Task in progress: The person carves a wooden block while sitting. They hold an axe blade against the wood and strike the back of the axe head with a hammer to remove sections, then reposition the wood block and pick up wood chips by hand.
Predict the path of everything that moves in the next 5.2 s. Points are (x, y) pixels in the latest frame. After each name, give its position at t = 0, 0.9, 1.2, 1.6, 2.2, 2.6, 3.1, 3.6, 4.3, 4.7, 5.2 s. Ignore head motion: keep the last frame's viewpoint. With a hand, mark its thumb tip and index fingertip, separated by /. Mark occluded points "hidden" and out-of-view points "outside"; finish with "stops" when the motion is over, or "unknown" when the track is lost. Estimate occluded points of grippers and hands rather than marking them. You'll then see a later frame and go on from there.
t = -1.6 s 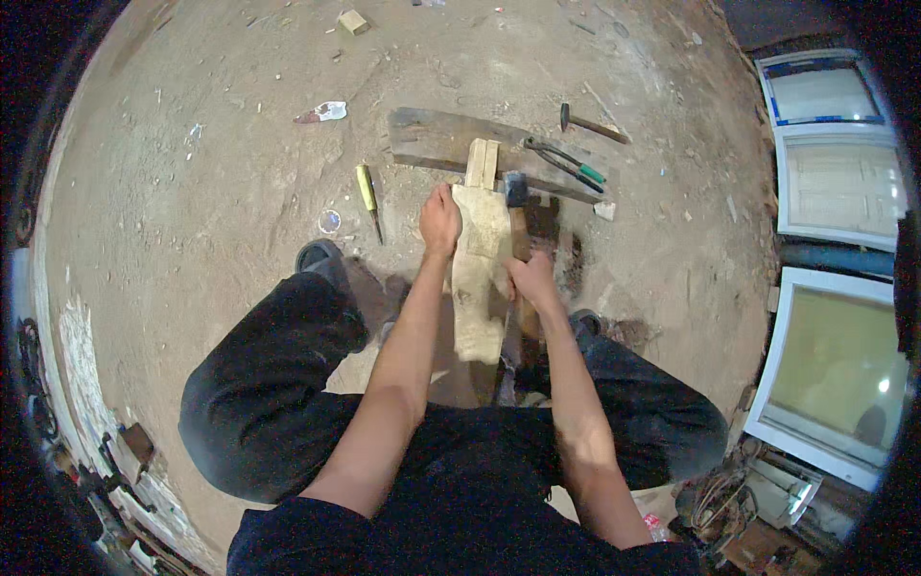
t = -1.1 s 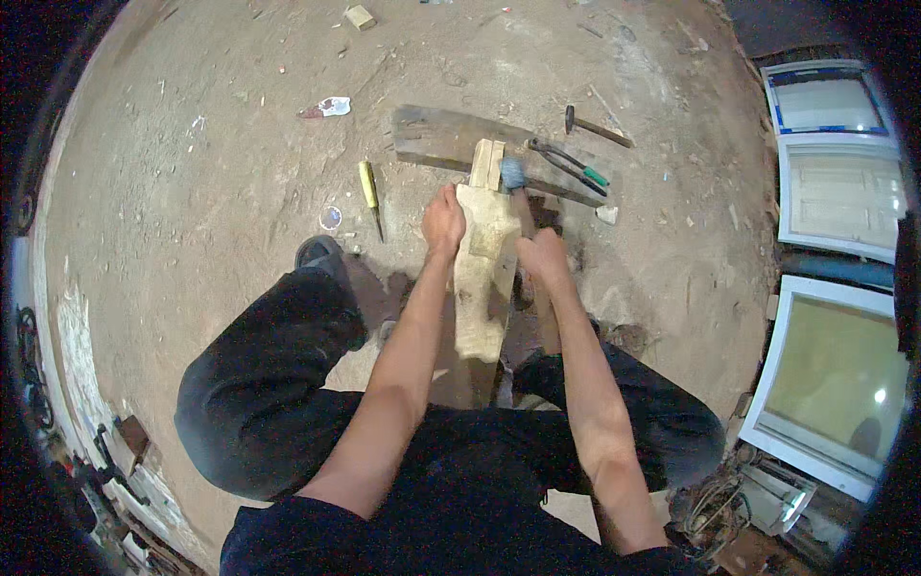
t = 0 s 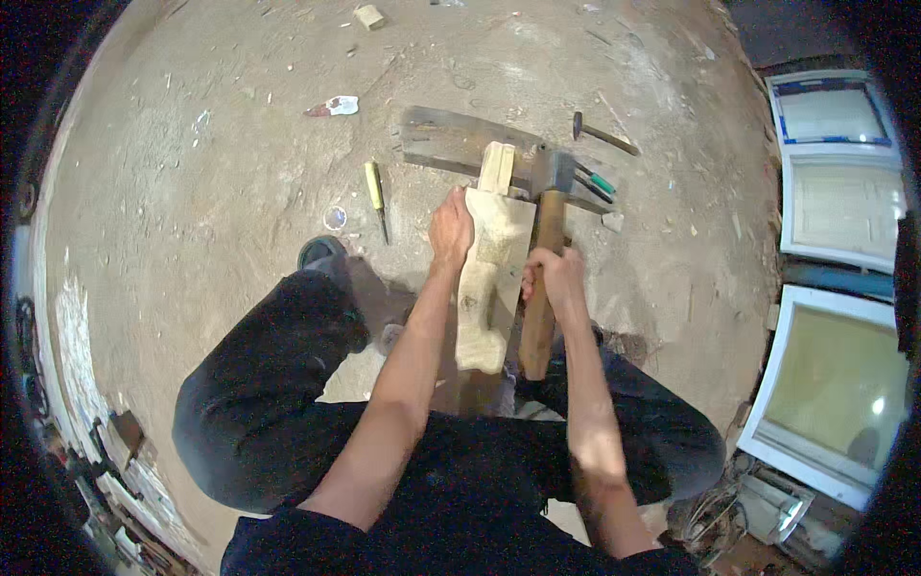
axe with wooden handle: (548, 235) (561, 256) (540, 251) (538, 248) (547, 257) (566, 263) (570, 256) (539, 251) (547, 265) (542, 277) (559, 285)
right hand: (534, 254)/(535, 266) (527, 274)/(527, 279) (527, 268)/(525, 276) (526, 270)/(523, 278) (530, 284)/(530, 292) (540, 283)/(541, 289) (543, 274)/(545, 275) (521, 271)/(522, 276) (521, 292)/(520, 298) (519, 299)/(520, 308) (534, 296)/(534, 301)

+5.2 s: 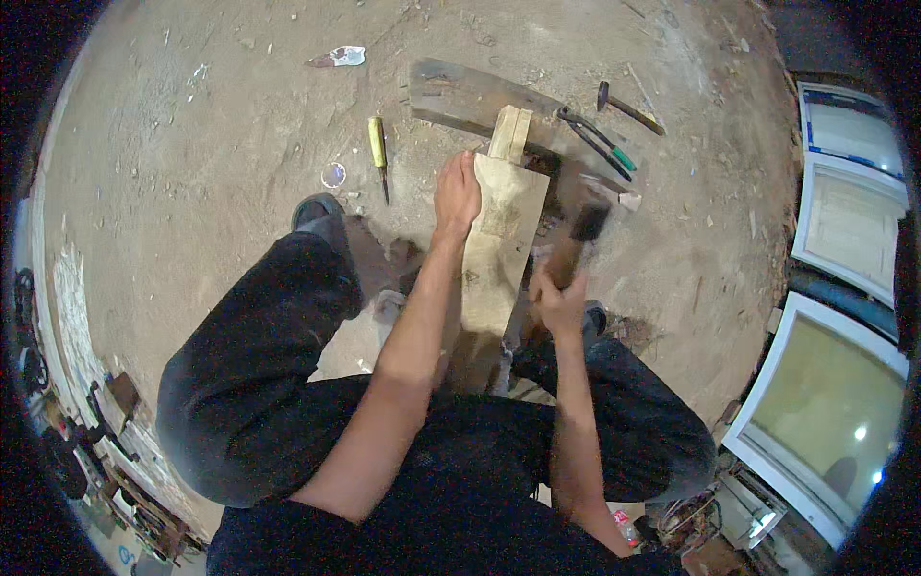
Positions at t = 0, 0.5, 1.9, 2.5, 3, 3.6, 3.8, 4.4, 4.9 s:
axe with wooden handle: (564, 262) (545, 245) (598, 235) (546, 240) (616, 237) (548, 236) (551, 242) (568, 238) (540, 249)
left hand: (463, 157)/(464, 160) (465, 156)/(465, 157) (487, 177)/(480, 193) (487, 170)/(478, 192) (485, 171)/(477, 191) (484, 170)/(476, 190) (488, 172)/(479, 191) (481, 173)/(475, 192) (473, 176)/(465, 190)
right hand: (537, 272)/(536, 277) (521, 271)/(521, 277) (556, 253)/(558, 250) (530, 260)/(527, 267) (576, 260)/(577, 253) (529, 255)/(528, 262) (529, 260)/(525, 268) (537, 260)/(534, 265) (524, 268)/(531, 269)

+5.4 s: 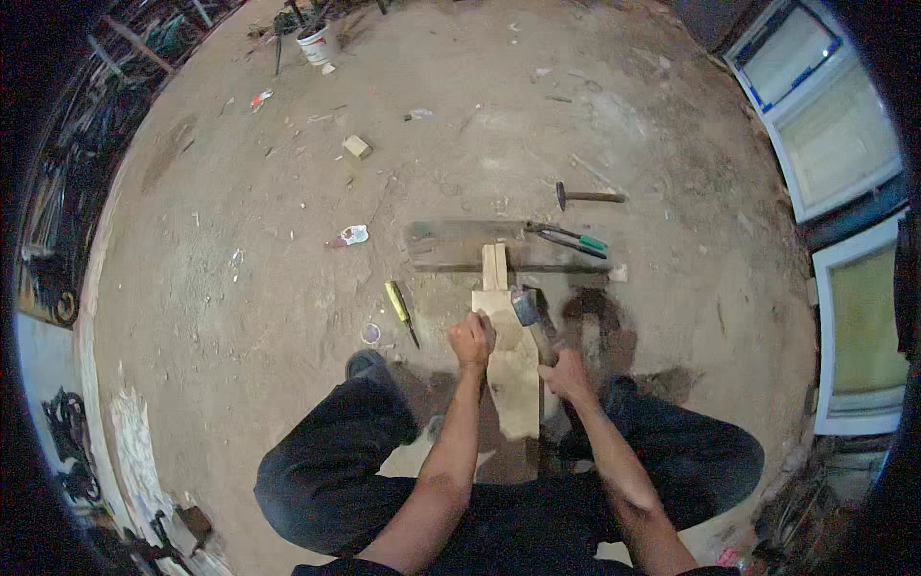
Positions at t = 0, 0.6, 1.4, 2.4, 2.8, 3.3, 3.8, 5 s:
axe with wooden handle: (544, 338) (545, 337) (528, 345) (547, 338) (535, 345) (528, 348) (545, 342) (563, 340)

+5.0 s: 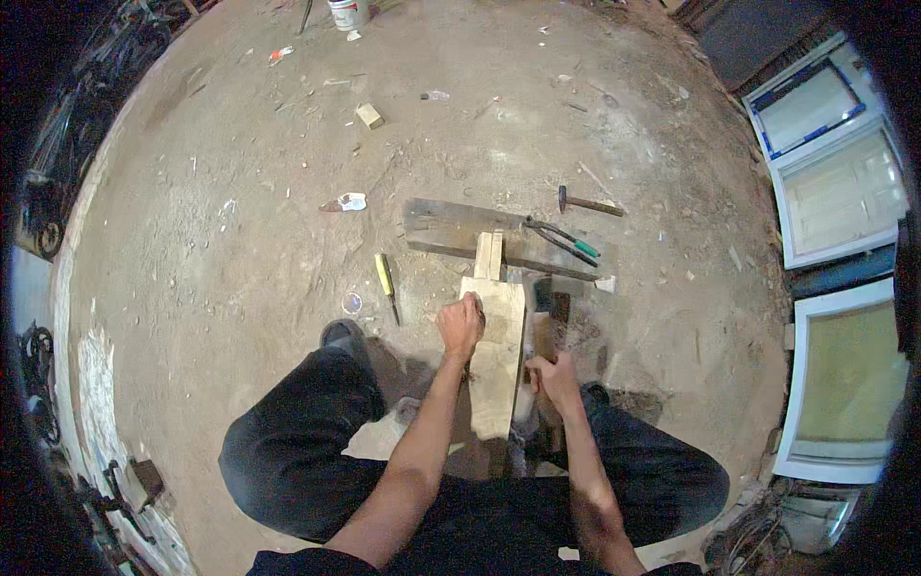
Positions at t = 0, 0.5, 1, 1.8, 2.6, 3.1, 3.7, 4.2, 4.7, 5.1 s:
axe with wooden handle: (544, 338) (556, 324) (536, 343) (537, 345) (524, 347) (532, 349) (522, 350) (537, 350) stops
right hand: (531, 360)/(533, 369) (545, 346)/(540, 354) (520, 360)/(522, 373) (520, 362)/(519, 374) (518, 365)/(524, 375) (520, 366)/(522, 373) (518, 369)/(523, 380) (525, 363)/(531, 369) (524, 367)/(530, 370) (526, 374)/(528, 376)

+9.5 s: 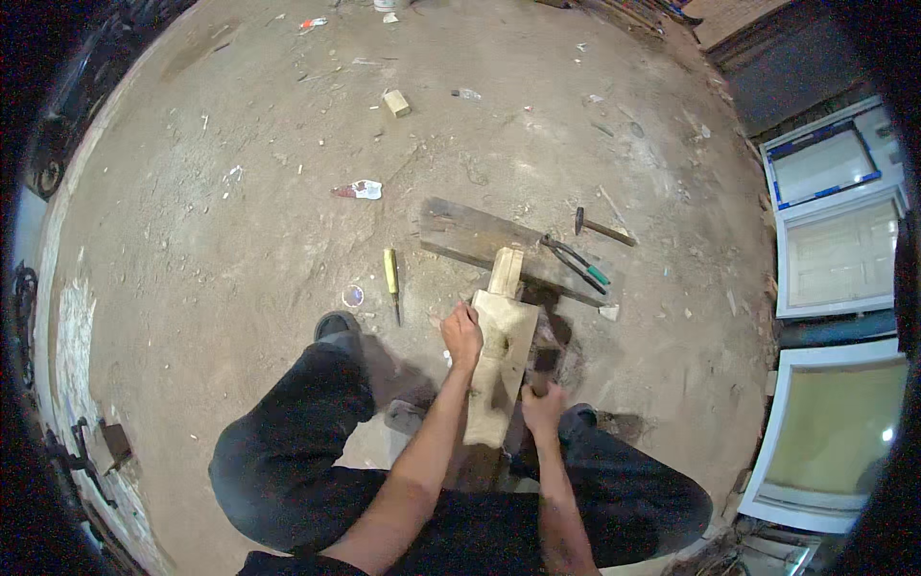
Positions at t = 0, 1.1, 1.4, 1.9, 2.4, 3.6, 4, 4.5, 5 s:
axe with wooden handle: (540, 382) (551, 375) (547, 376) (538, 371) (545, 388) (547, 361) (541, 373) (543, 373) (538, 380)
left hand: (461, 306)/(468, 324) (471, 307)/(468, 313) (469, 304)/(469, 311) (453, 307)/(461, 320) (449, 306)/(462, 322) (438, 306)/(453, 320) (436, 306)/(454, 319) (441, 309)/(457, 324) (445, 309)/(458, 326)
right hand: (527, 383)/(528, 390) (544, 384)/(544, 389) (540, 388)/(542, 394) (528, 388)/(531, 395) (529, 399)/(531, 408) (534, 372)/(536, 383) (529, 385)/(530, 389) (526, 388)/(530, 393) (521, 390)/(523, 394)

